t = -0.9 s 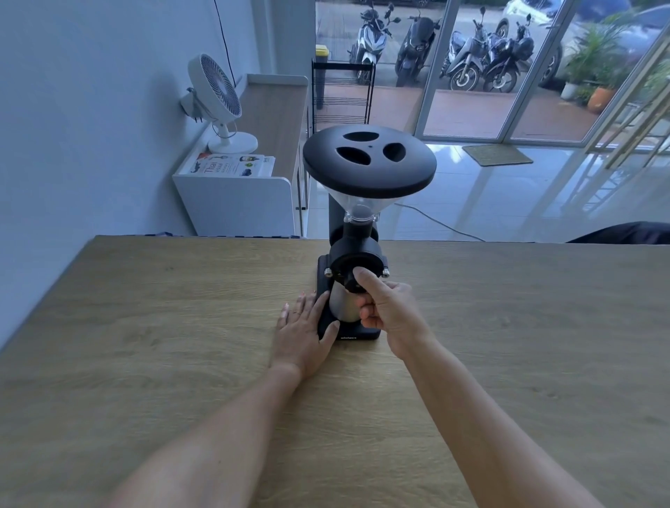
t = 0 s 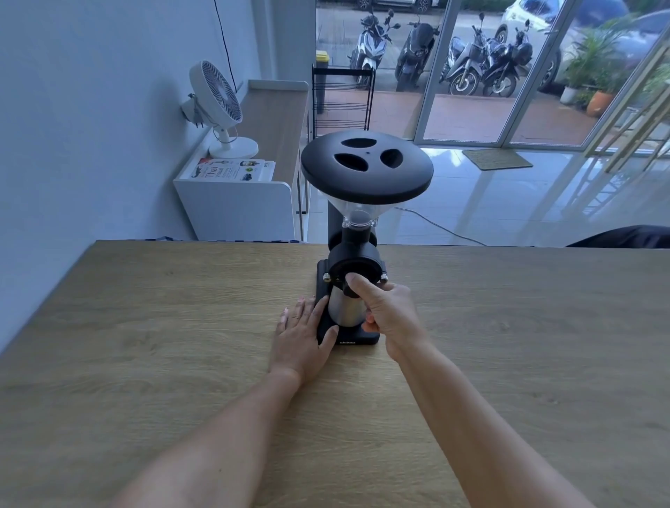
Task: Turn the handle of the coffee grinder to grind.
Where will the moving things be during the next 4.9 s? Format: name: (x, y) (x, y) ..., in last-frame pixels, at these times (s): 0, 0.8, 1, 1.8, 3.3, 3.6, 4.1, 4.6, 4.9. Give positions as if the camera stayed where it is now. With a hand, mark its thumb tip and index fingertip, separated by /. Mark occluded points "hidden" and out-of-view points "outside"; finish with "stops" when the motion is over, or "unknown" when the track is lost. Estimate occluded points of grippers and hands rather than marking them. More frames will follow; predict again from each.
right hand: (346, 277)/(359, 290) (358, 273)/(338, 296) (357, 275)/(334, 294) (351, 275)/(347, 289) (358, 274)/(334, 293) (356, 274)/(340, 292) (353, 275)/(343, 289) (352, 274)/(347, 289) (348, 275)/(352, 290)

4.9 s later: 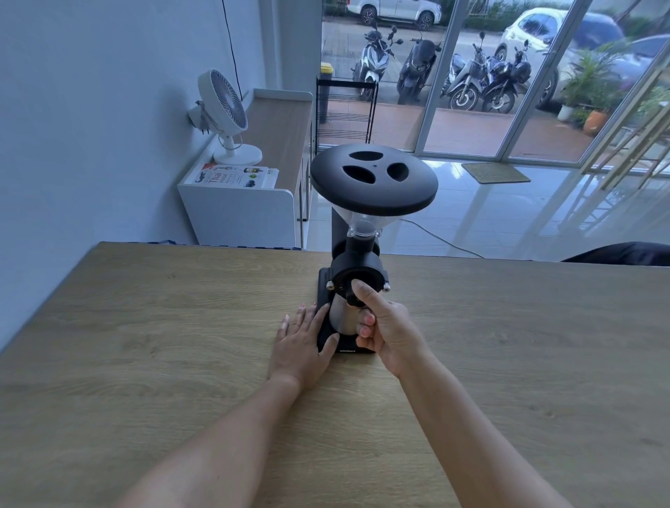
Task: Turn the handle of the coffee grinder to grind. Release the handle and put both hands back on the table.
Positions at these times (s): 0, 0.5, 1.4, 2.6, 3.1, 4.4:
left hand: (334, 333)/(323, 302) (335, 333)/(324, 302) (334, 333)/(324, 301) (334, 332)/(323, 301) (335, 332)/(323, 301) (326, 410)/(320, 375)
right hand: (351, 284)/(354, 299) (364, 283)/(341, 300) (365, 281)/(345, 295) (358, 282)/(354, 296) (358, 282)/(353, 299) (361, 401)/(373, 366)

